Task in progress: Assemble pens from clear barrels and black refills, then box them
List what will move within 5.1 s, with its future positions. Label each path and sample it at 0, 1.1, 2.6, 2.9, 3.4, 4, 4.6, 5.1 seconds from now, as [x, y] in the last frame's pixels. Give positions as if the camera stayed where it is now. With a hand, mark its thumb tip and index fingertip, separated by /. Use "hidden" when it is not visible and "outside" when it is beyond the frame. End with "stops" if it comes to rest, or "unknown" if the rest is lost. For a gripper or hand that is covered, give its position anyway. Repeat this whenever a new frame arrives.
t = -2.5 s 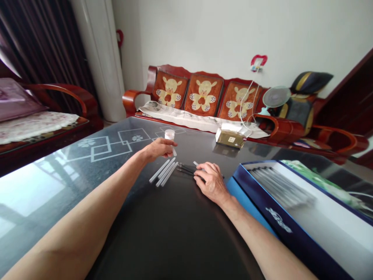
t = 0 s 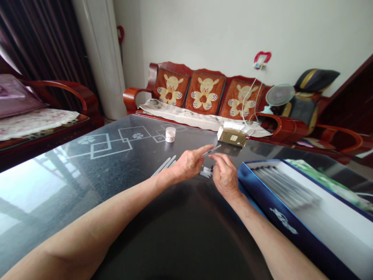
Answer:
clear pen barrel: [210, 151] [201, 155] [205, 162] [206, 163] [206, 164] [204, 164] stops
left hand: [203, 156]/[211, 142] [204, 156]/[206, 149] [206, 163]/[203, 164] [205, 165]/[204, 165] [205, 166]/[203, 165] [204, 167]/[202, 167] stops
right hand: [219, 164]/[210, 156] [218, 166]/[215, 165] [210, 163]/[208, 161] [211, 162]/[208, 164] [214, 161]/[209, 162] [210, 162]/[206, 171] [208, 164]/[205, 169] [207, 165]/[204, 169]

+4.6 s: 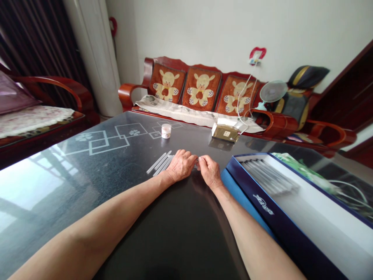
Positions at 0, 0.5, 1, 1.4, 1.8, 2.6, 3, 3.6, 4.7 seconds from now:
clear pen barrel: [196, 159] [196, 159] [200, 154] [186, 148] [188, 142] [197, 158] stops
left hand: [196, 161]/[194, 161] [196, 161]/[194, 162] [197, 156]/[198, 151] [190, 143]/[189, 145] [189, 146]/[190, 143] [197, 160]/[198, 156] [197, 160]/[198, 158] stops
right hand: [200, 158]/[198, 162] [200, 159]/[197, 162] [207, 154]/[204, 158] [188, 162]/[187, 165] [215, 158]/[214, 156] [203, 156]/[206, 153] [203, 156]/[204, 154] [200, 157]/[200, 155] [214, 163]/[211, 165]

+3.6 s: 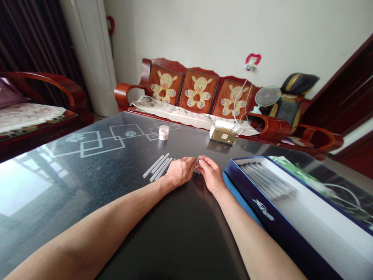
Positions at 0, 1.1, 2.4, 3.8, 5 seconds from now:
clear pen barrel: [196, 161] [194, 160] [194, 163] [198, 166] [271, 174]
left hand: [195, 164]/[196, 162] [194, 163]/[194, 162] [198, 169]/[197, 168] [199, 173]/[198, 173] [156, 158]/[154, 160]
right hand: [199, 161]/[199, 158] [213, 167]/[209, 168] [205, 168]/[201, 164] [204, 173]/[201, 170] [272, 175]/[273, 173]

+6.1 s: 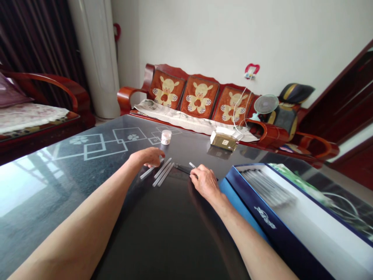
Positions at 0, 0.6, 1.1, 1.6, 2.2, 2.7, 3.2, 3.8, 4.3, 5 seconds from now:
clear pen barrel: [150, 170] [166, 141] [173, 136] [179, 145] [188, 157] [190, 161] [195, 159] [191, 156] [195, 162] [196, 165]
black pen refill: [184, 171] [184, 171] [186, 172] [202, 156] [207, 155] [205, 159] hidden hidden hidden hidden
left hand: [155, 166]/[164, 160] [169, 143]/[171, 138] [176, 141]/[171, 148] [178, 153]/[183, 148] [189, 162]/[193, 156] [190, 166]/[198, 162] [198, 162]/[204, 154] [193, 158]/[197, 152] [196, 165]/[200, 164] [198, 166]/[201, 166]
right hand: [193, 174]/[191, 177] [192, 175]/[190, 174] [192, 175]/[192, 177] [206, 163]/[201, 161] [221, 152]/[216, 151] [217, 153]/[217, 151] [215, 155]/[210, 151] [221, 181]/[217, 182] [202, 165]/[201, 161] [203, 165]/[204, 164]

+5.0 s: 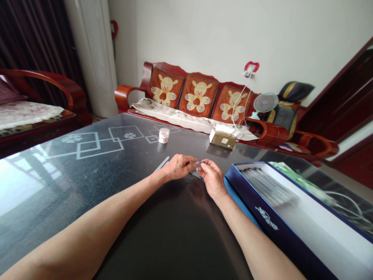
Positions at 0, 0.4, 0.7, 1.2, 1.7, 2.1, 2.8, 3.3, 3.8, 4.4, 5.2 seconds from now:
clear pen barrel: [194, 163] [194, 163] [193, 163] [194, 164] [198, 166] [195, 167] [195, 165] [189, 152] [184, 149] [183, 151] [196, 164]
left hand: [196, 165]/[199, 165] [195, 166]/[199, 166] [193, 165]/[196, 168] [195, 166]/[193, 172] [198, 167]/[197, 169] [194, 166]/[194, 167] [195, 167]/[196, 165] [187, 145]/[188, 152] [182, 144]/[184, 146] [189, 150]/[190, 150] [201, 167]/[198, 175]
right hand: [202, 163]/[203, 163] [200, 164]/[201, 163] [198, 164]/[198, 162] [199, 164]/[199, 165] [203, 163]/[200, 171] [199, 166]/[199, 167] [199, 165]/[198, 169] [204, 161]/[203, 162] [217, 155]/[210, 159] [210, 167]/[208, 167] [204, 160]/[205, 157]

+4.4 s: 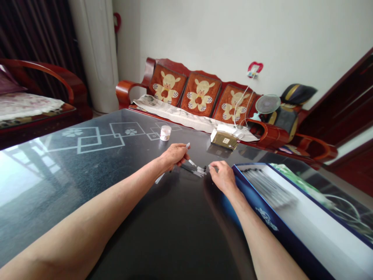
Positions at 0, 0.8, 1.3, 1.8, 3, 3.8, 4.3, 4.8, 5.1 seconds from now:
clear pen barrel: [185, 149] [197, 163] [197, 162] [197, 162] [276, 178] hidden hidden hidden hidden
clear pen barrel: [165, 161] [165, 161] [165, 161] [165, 161] [165, 161] [158, 164] [155, 165] [151, 165] [151, 157]
left hand: [191, 149]/[191, 149] [203, 166]/[199, 173] [197, 165]/[193, 173] [197, 164]/[192, 166] [164, 150]/[164, 151] [161, 156]/[165, 155] unknown
right hand: [211, 166]/[209, 166] [206, 159]/[207, 156] [204, 160]/[204, 158] [201, 163]/[201, 162] [281, 178]/[279, 178] [208, 174]/[203, 172] [201, 176]/[198, 177] stops

